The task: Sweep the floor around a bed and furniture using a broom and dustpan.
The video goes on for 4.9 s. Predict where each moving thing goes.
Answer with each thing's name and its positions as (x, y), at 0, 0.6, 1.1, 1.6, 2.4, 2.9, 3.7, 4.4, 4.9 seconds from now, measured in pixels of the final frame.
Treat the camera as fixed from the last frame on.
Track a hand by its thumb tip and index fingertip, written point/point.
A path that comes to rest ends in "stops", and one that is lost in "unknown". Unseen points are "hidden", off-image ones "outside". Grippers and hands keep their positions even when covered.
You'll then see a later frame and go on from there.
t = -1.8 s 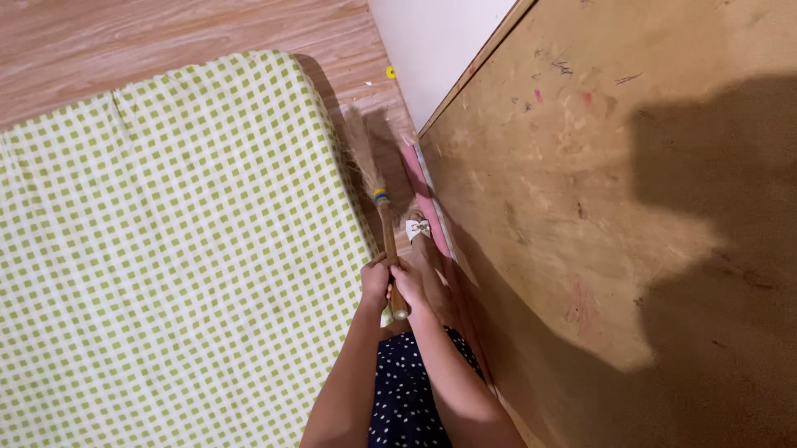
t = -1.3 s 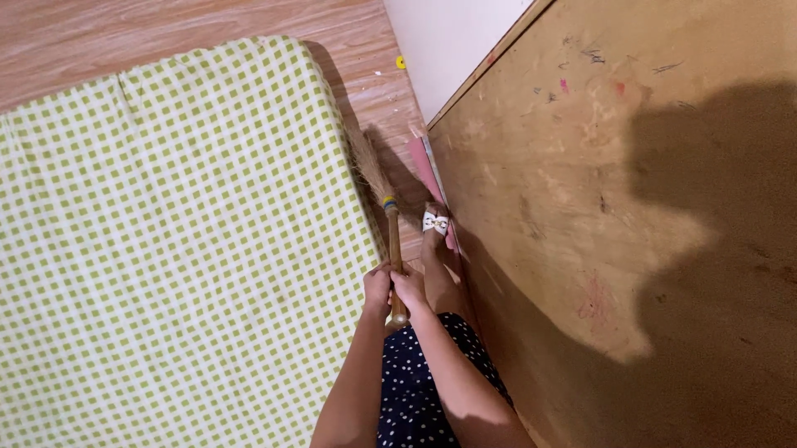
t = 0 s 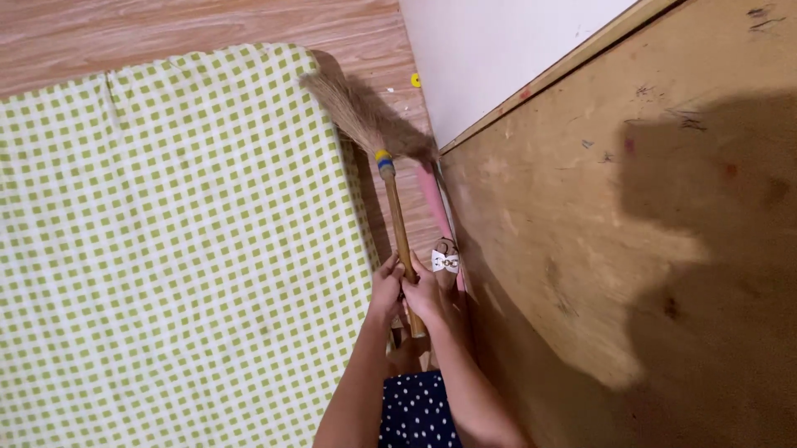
straw broom with wooden handle: (386, 171) (421, 207) (400, 177) (407, 136) (373, 86) (375, 64) (424, 17) (425, 38) outside
small yellow disc: (415, 80) (415, 80) (415, 80) (415, 80) (415, 80) (415, 80) (407, 76) (401, 73) (319, 28)
left hand: (403, 267)/(401, 250) (425, 291)/(432, 283) (407, 271)/(407, 258) (392, 225)/(393, 212) (378, 170)/(381, 162) (376, 134)/(381, 128) (408, 105)/(416, 98) (382, 106)/(390, 100) (358, 69)/(367, 62)
right hand: (401, 277)/(410, 250) (415, 299)/(420, 283) (410, 276)/(418, 250) (422, 234)/(422, 216) (411, 141)/(414, 144) (418, 134)/(419, 137) (435, 110)/(436, 105) (416, 98)/(419, 101) (387, 40)/(386, 42)

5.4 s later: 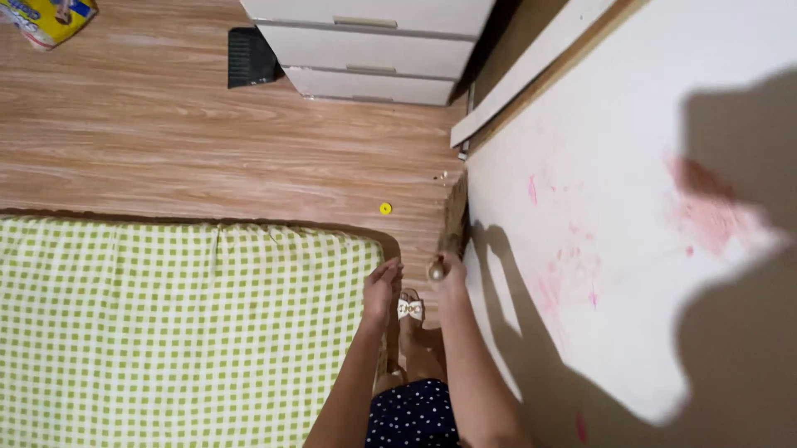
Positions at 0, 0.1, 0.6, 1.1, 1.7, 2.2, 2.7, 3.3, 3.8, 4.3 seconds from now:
straw broom with wooden handle: (451, 236) (448, 218) (446, 217) (391, 136) (359, 174) (355, 112) (317, 101) (288, 83) (328, 53) (334, 54)
left hand: (393, 266)/(399, 259) (396, 251)/(402, 243) (382, 235)/(387, 226) (376, 175)/(381, 170) (326, 158)/(332, 155) (338, 101)/(346, 104) (309, 106)/(314, 104) (241, 57)/(249, 55) (261, 16)/(270, 19) outside/(272, 5)
right hand: (443, 252)/(441, 252) (441, 233)/(440, 234) (446, 238)/(447, 240) (425, 184)/(427, 191) (393, 166)/(392, 167) (405, 114)/(410, 117) (350, 99)/(353, 105) (296, 56)/(299, 61) outside/(326, 4) outside/(310, 10)

